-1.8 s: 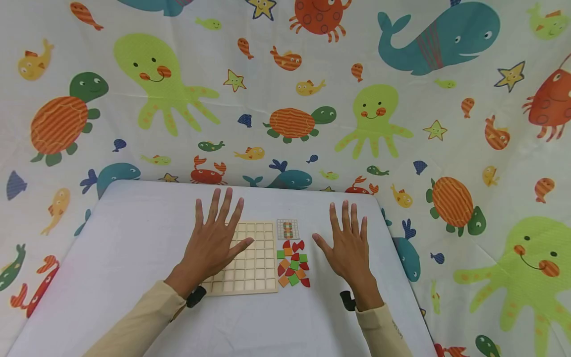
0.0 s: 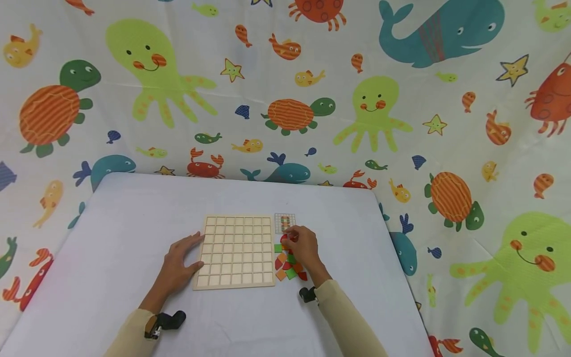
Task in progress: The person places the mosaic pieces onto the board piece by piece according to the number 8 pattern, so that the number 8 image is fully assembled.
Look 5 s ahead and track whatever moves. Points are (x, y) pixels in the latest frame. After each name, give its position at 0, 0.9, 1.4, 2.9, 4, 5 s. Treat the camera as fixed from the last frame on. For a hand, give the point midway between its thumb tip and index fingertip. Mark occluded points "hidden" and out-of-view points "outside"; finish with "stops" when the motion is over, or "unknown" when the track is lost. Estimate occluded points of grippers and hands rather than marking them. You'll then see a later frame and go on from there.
red quarter-circle mosaic piece: (285, 238) (282, 237) (267, 233) (228, 230) stops
right hand: (278, 237) (277, 237) (264, 233) (224, 229) (278, 231) (279, 244)

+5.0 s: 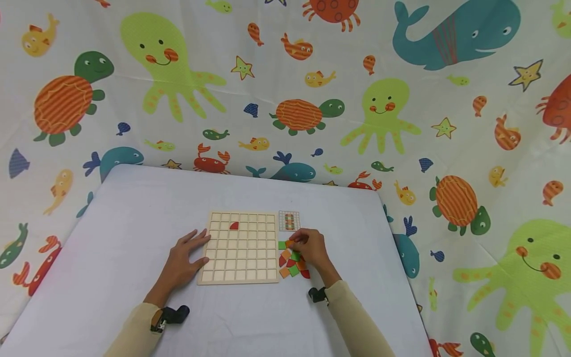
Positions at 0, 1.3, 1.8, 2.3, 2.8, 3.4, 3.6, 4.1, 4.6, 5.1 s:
orange square mosaic piece: (290, 244) (245, 226) stops
right hand: (284, 242) (240, 224) (238, 224) (238, 224) (255, 221) (286, 227) (290, 233) (290, 239) stops

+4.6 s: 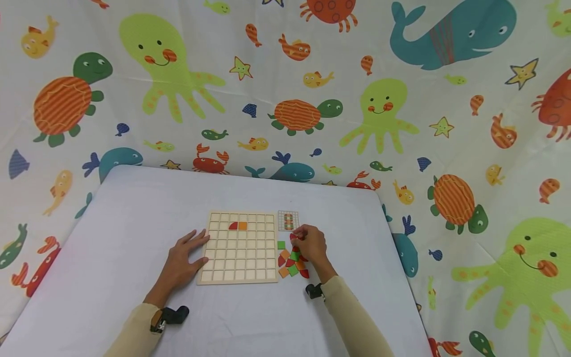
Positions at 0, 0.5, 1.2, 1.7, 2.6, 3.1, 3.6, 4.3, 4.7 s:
red quarter-circle mosaic piece: (294, 237) (293, 236) (290, 234) (288, 235) (275, 228) (258, 224) (254, 225) stops
right hand: (288, 238) (287, 238) (283, 236) (283, 238) (272, 228) (254, 224) (249, 224) (245, 226) (252, 225)

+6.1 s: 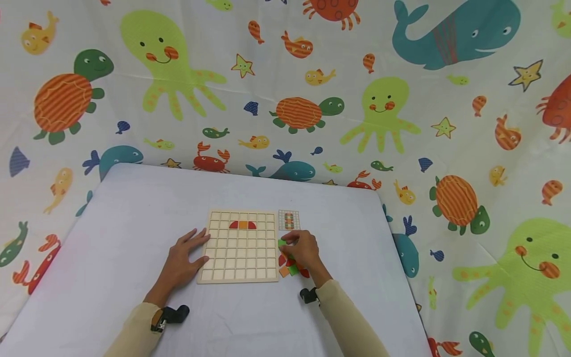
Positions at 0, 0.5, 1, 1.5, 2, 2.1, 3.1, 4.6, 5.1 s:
green square mosaic piece: (282, 243) (283, 242) (283, 239) (282, 238) (267, 234) (262, 233) (236, 233) stops
right hand: (276, 245) (276, 245) (276, 242) (275, 240) (260, 235) (256, 235) (229, 235) (242, 230) (270, 233)

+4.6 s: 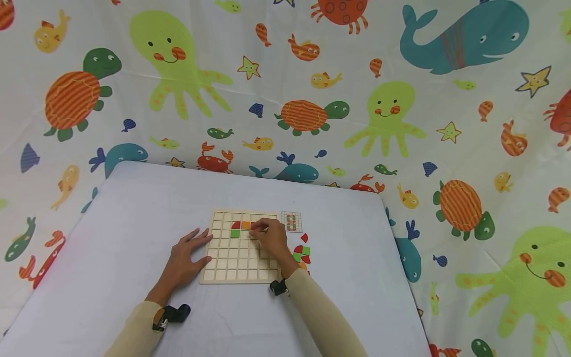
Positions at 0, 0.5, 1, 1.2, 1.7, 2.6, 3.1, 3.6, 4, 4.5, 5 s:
green square mosaic piece: (306, 251) hidden hidden hidden (306, 251) (307, 247) (307, 245) (299, 238) (283, 232) (262, 230) (256, 234)
right hand: (245, 230) (273, 234) (293, 239) (297, 241) (301, 246) (302, 249) (302, 247) (293, 239) (276, 233) (254, 232) (249, 236)

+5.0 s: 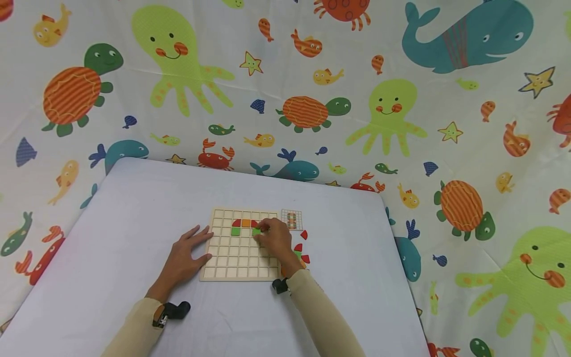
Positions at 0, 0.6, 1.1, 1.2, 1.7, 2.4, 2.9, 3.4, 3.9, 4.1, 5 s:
red quarter-circle mosaic piece: (304, 234) (304, 234) (304, 234) (304, 234) (305, 233) (305, 233) (303, 233) (294, 230) (277, 232) (273, 232) (254, 234)
right hand: (250, 234) (251, 232) (252, 232) (255, 231) (287, 228) (298, 234) (297, 233) (290, 229) (274, 233) (269, 232) (249, 236)

